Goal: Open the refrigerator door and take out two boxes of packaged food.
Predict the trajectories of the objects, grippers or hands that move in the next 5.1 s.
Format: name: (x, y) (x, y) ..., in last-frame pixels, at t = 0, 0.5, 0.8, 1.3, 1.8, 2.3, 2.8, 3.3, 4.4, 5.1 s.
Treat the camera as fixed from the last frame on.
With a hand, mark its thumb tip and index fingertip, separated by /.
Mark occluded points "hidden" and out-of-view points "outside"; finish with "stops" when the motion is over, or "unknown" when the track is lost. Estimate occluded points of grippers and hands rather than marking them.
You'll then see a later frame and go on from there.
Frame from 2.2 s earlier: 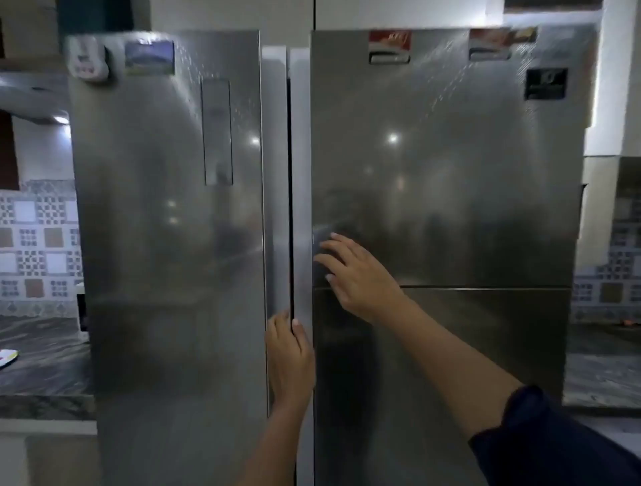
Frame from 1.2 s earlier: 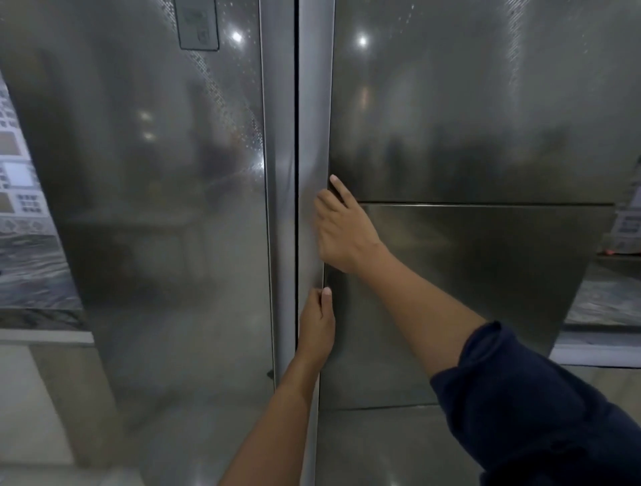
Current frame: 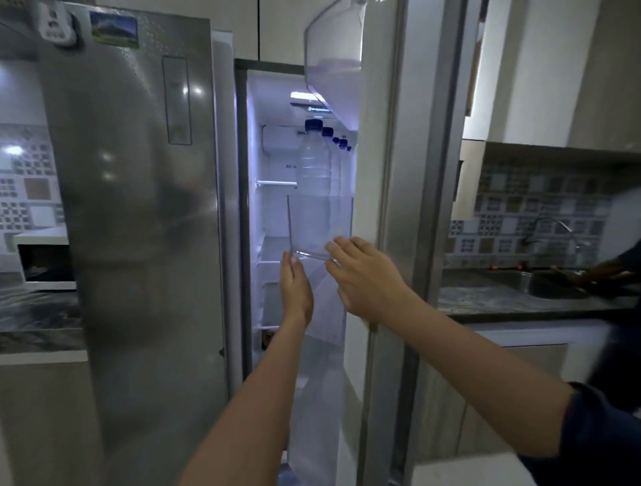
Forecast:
stainless steel refrigerator door: (391, 271) (448, 283) (471, 272) (493, 283) (508, 277) (510, 283) stops
clear box of packaged food: hidden (323, 245) (323, 245) (323, 245) (323, 245) (323, 245) (323, 245) (323, 245) (325, 247) (337, 242)
left hand: (295, 257)/(289, 247) (372, 226)/(369, 214) (398, 219)/(379, 202) (447, 235)/(432, 209) (470, 243)/(463, 214) (418, 264)/(420, 238) (311, 246)/(309, 234) (308, 248)/(290, 246) (313, 256)/(304, 246) (317, 253)/(291, 234)
right hand: (339, 280)/(330, 259) (382, 249)/(381, 216) (417, 241)/(415, 197) (479, 244)/(485, 210) (505, 247)/(511, 215) (455, 260)/(451, 246) (346, 248)/(342, 242) (320, 245)/(332, 245) (324, 258)/(324, 248) (336, 259)/(345, 234)

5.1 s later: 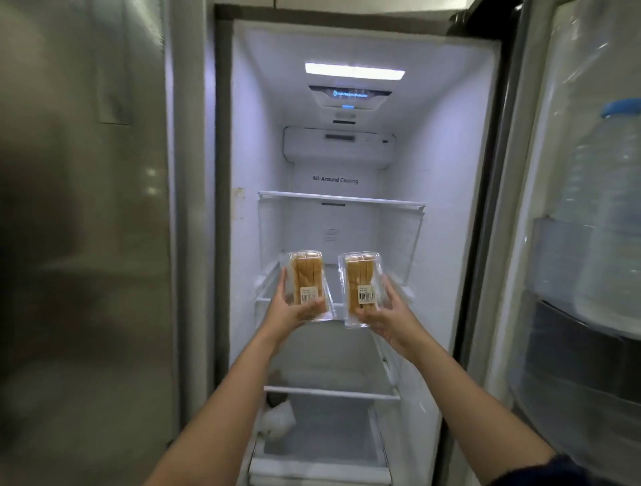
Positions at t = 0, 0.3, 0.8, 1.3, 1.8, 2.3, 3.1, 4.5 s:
clear box of packaged food: (309, 286) (196, 312) outside outside outside outside (37, 228) (88, 233)
clear box of packaged food: (362, 288) (302, 322) outside outside outside outside (74, 232) (112, 235)
left hand: (325, 305)/(292, 268) (225, 341)/(180, 289) outside outside outside outside (39, 236)/(38, 225) (90, 238)/(89, 237)
right hand: (356, 318)/(375, 275) (299, 363)/(322, 296) outside/(36, 276) outside outside outside (67, 237)/(89, 230) (108, 240)/(120, 239)

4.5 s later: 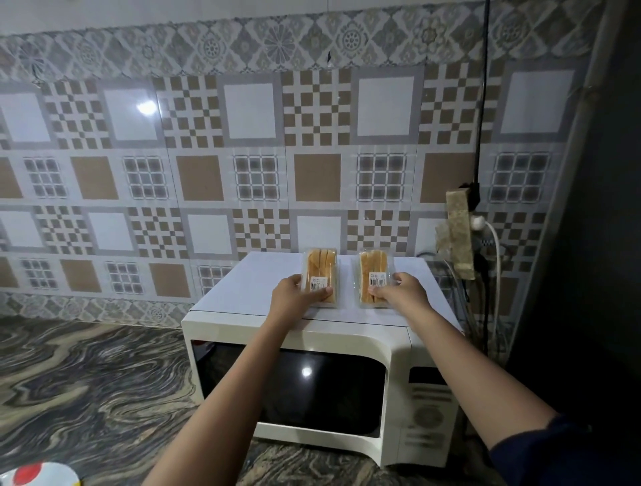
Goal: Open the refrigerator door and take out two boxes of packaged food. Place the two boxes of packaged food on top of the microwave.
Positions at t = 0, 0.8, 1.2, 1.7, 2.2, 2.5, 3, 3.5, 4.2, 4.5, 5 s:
clear box of packaged food: (320, 277) (300, 290) (300, 290) hidden hidden hidden hidden hidden hidden hidden hidden
left hand: (330, 290)/(318, 284) (291, 346)/(280, 327) outside unknown
right hand: (370, 289)/(382, 280) (401, 377)/(412, 339) outside unknown

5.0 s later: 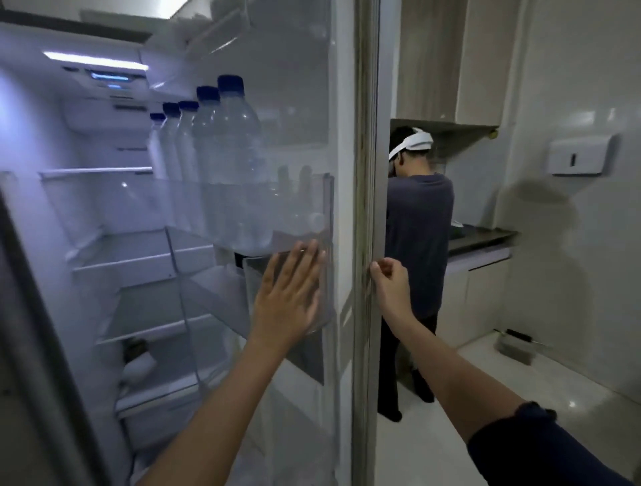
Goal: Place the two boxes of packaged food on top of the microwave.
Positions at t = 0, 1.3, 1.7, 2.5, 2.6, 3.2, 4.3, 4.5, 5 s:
stainless steel refrigerator door: (280, 301) (172, 248) (166, 232) (156, 222) (160, 220) (165, 221) (166, 217) (166, 217) hidden
left hand: (315, 289)/(317, 251) (81, 209)/(59, 161) (65, 193)/(60, 157) (84, 204)/(58, 168) (90, 204)/(65, 171) (92, 202)/(66, 173) (61, 240)/(47, 215) outside outside
right hand: (374, 263)/(377, 261) (131, 223)/(133, 193) (110, 197)/(108, 164) (138, 203)/(135, 173) (139, 202)/(135, 172) (131, 203)/(131, 173) (111, 220)/(103, 201) (52, 232)/(41, 216) outside

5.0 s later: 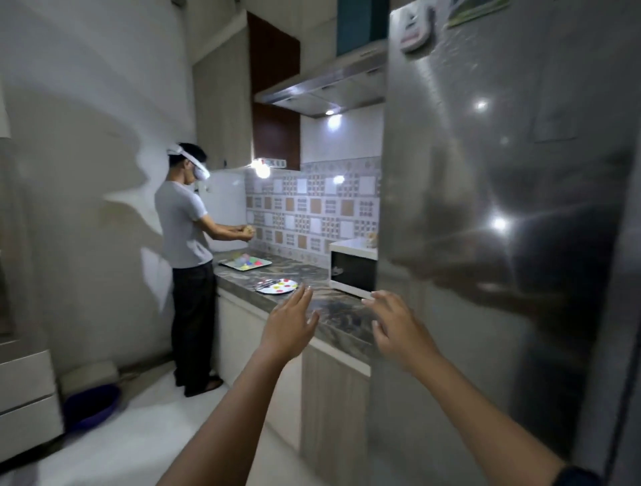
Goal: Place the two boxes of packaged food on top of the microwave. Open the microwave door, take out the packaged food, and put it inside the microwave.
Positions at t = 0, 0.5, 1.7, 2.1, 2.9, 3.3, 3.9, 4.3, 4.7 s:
white microwave door with dark window: (354, 271) (354, 271) (354, 271) (354, 271) (355, 274) (355, 278) (336, 277) (316, 278) (312, 276)
left hand: (318, 308)/(310, 282) (249, 281)/(242, 267) (332, 252)/(334, 248) (369, 265)/(372, 265) (380, 274)/(374, 276) (372, 277)/(370, 281) (332, 280)/(328, 283) (292, 273)/(296, 275) (278, 266)/(285, 271)
right hand: (376, 321)/(363, 299) (292, 287)/(288, 277) (346, 251)/(350, 247) (382, 256)/(386, 248) (391, 258)/(391, 250) (392, 260)/(392, 251) (337, 255)/(336, 253) (293, 254)/(296, 252) (284, 255)/(283, 250)

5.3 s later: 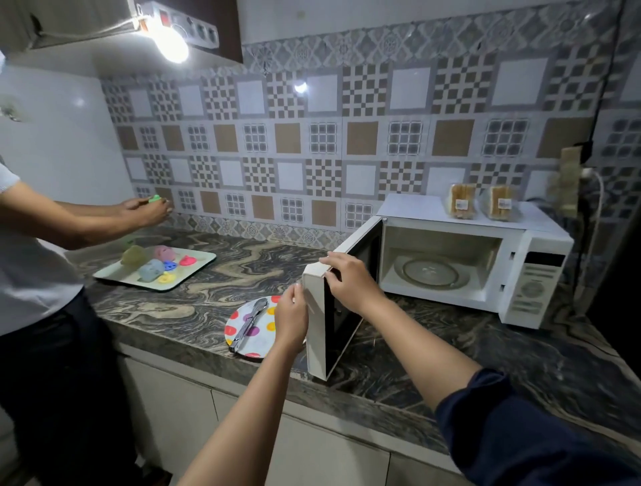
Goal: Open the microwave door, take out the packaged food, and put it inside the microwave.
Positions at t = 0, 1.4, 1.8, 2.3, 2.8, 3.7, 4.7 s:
clear box of packaged food: (462, 200) (462, 200) (464, 200) (470, 196) (464, 211) (462, 347) (460, 344)
clear box of packaged food: (502, 202) (502, 202) (495, 202) (491, 200) (499, 216) (520, 360) (533, 348)
white microwave door with dark window: (348, 291) (297, 292) stops
left hand: (298, 283)/(309, 302) (465, 195)/(439, 195) (474, 204)/(454, 198) (479, 207)/(474, 201) (468, 230)/(457, 204) (469, 366)/(446, 331) (447, 371)/(441, 358)
right hand: (329, 271)/(321, 259) (501, 203)/(516, 195) (479, 206)/(504, 201) (483, 212)/(499, 198) (496, 231)/(513, 210) (517, 379)/(534, 356) (479, 348)/(473, 339)

